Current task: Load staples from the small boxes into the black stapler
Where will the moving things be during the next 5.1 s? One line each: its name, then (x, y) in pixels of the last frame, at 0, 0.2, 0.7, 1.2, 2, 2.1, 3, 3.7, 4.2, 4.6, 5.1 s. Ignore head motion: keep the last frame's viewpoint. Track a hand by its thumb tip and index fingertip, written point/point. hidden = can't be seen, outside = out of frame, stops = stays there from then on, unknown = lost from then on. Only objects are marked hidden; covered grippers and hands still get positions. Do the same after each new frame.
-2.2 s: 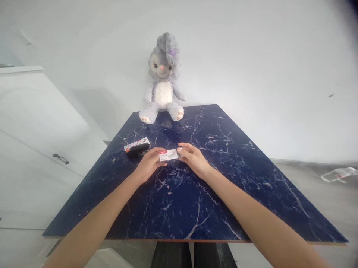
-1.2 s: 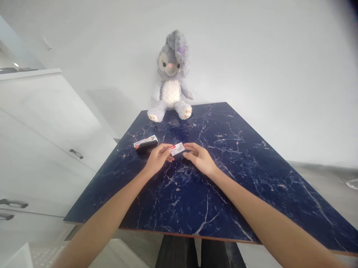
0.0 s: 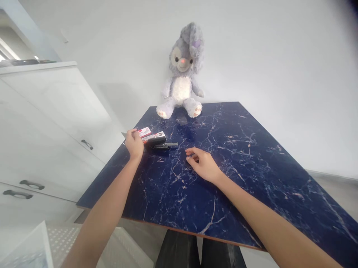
black stapler with orange button: (156, 142) (156, 142) (156, 142) (171, 142) (181, 145) (181, 145) (181, 145) stops
small red and white staple box: (144, 132) (144, 133) (151, 135) (160, 133) (157, 143) (156, 146) (157, 159) (157, 159) (157, 159) (157, 159) (189, 135)
small red and white staple box: hidden hidden hidden hidden hidden hidden (147, 135) (150, 159) (152, 182) stops
white box with stapler picture: (159, 135) (159, 135) (159, 135) (159, 135) (159, 135) (159, 135) (159, 135) (165, 133) (170, 137) (167, 142) (170, 140)
left hand: (135, 133)/(136, 130) (136, 134)/(139, 131) (143, 134)/(146, 131) (153, 134)/(154, 130) (152, 136)/(153, 139) (152, 137)/(152, 139) (152, 136)/(149, 133) (164, 142)/(167, 136) (172, 148)/(175, 145) (168, 147)/(170, 140) (171, 149)/(172, 139)
right hand: (189, 158)/(185, 152) (189, 158)/(184, 152) (189, 158)/(185, 153) (190, 157)/(188, 155) (185, 162)/(182, 162) (188, 159)/(185, 158) (188, 161)/(188, 153) (180, 154)/(181, 143) (177, 153)/(180, 140) (177, 153)/(177, 143) (191, 144)/(195, 146)

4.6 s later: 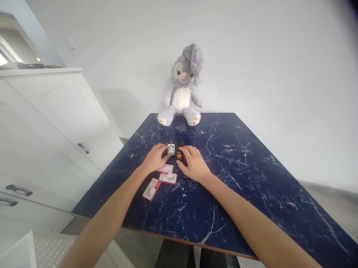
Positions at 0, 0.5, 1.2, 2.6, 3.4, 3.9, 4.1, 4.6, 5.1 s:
black stapler with orange button: (180, 150) (180, 150) (190, 161) (191, 157) stops
small red and white staple box: (168, 178) (192, 144) (200, 175) stops
white box with stapler picture: (171, 150) (173, 147) (187, 151) stops
left hand: (170, 154)/(171, 147) (172, 156)/(173, 146) (181, 169)/(190, 159) (178, 158)/(179, 155) (177, 157)/(179, 154) (177, 159)/(180, 154) (179, 160)/(181, 155) (176, 158)/(179, 153) (175, 157)/(178, 154)
right hand: (179, 160)/(179, 150) (193, 152)/(196, 154) (208, 164)/(210, 167) (213, 163)/(213, 162) (210, 163)/(208, 161) stops

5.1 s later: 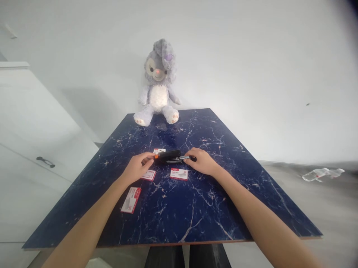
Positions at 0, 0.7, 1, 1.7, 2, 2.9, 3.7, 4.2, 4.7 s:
small red and white staple box: (179, 174) (179, 174) (178, 175) (177, 171) (171, 167) (155, 158) (160, 159) (157, 155) (163, 160)
small red and white staple box: (149, 175) (149, 175) (156, 172) (155, 171) (153, 179) stops
left hand: (153, 160)/(156, 156) (142, 179)/(150, 165) (153, 175)/(155, 164) (155, 173)/(158, 168) (160, 168)/(166, 160) (149, 155)/(153, 152) (154, 158)/(156, 154) (151, 155)/(153, 152) (154, 161)/(159, 154)
right hand: (186, 159)/(185, 158) (190, 156)/(194, 157) (174, 174)/(177, 173) (181, 178)/(183, 174) (174, 175)/(171, 171) (175, 166)/(169, 160) (179, 160)/(175, 161) (188, 152)/(182, 152) (181, 158)/(178, 159)

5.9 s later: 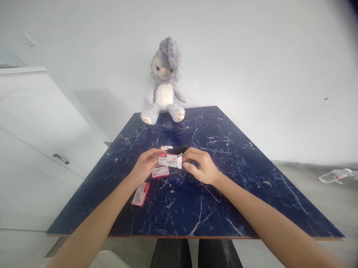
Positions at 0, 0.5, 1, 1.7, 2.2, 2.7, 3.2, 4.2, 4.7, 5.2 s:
small red and white staple box: (169, 160) (171, 163) (178, 161) (185, 173) stops
left hand: (163, 157)/(165, 154) (162, 160)/(165, 156) (167, 162)/(171, 160) (166, 161)/(169, 160) (166, 162)/(169, 160) (165, 161)/(168, 160) (162, 158)/(165, 154) (163, 161)/(165, 151) stops
right hand: (184, 165)/(183, 166) (182, 165)/(183, 165) (188, 150)/(196, 157) (201, 142)/(198, 140) (190, 154)/(189, 152) (191, 157)/(188, 155) (191, 155)/(189, 155) (196, 157)/(189, 144) (198, 156)/(193, 153) (194, 159)/(189, 151)

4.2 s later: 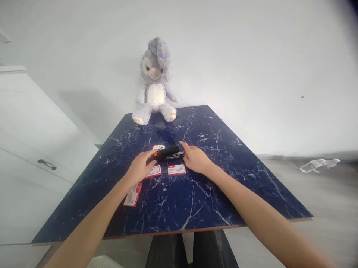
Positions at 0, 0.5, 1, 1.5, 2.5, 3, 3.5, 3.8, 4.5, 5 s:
black stapler with orange button: (167, 153) (167, 155) (168, 154) (167, 155) (174, 158) (175, 163) stops
small red and white staple box: (176, 170) (176, 170) (176, 170) (176, 170) (176, 170) (187, 177) (185, 174) (189, 167) (189, 151) (167, 170)
small red and white staple box: (154, 171) (154, 171) (154, 171) (154, 171) (154, 171) (157, 167) (166, 167) (171, 172) (171, 170) (169, 177)
left hand: (155, 161)/(157, 151) (155, 162)/(157, 152) (156, 163)/(156, 152) (159, 166)/(158, 154) (164, 176)/(169, 160) (158, 174)/(162, 163) (166, 177)/(168, 157) (172, 183)/(173, 161) (170, 181)/(171, 156) (171, 181)/(166, 150)
right hand: (187, 156)/(181, 143) (189, 154)/(184, 152) (185, 158)/(180, 150) (181, 161)/(179, 141) (186, 154)/(181, 144) (197, 184)/(195, 173) (192, 183)/(192, 173) (197, 171)/(197, 165) (188, 159)/(189, 146) (169, 179)/(171, 169)

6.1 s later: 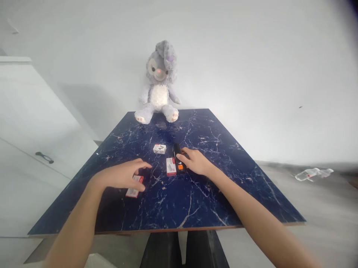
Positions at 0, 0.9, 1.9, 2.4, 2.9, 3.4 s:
small red and white staple box: (134, 187) (167, 164) (171, 165) stops
white box with stapler picture: (159, 149) (159, 149) (162, 151) (169, 153) stops
left hand: (147, 189)/(155, 169) (170, 172)/(171, 153) (164, 155)/(165, 142) (167, 155)/(169, 151) (162, 151)/(163, 148) (164, 152)/(165, 153)

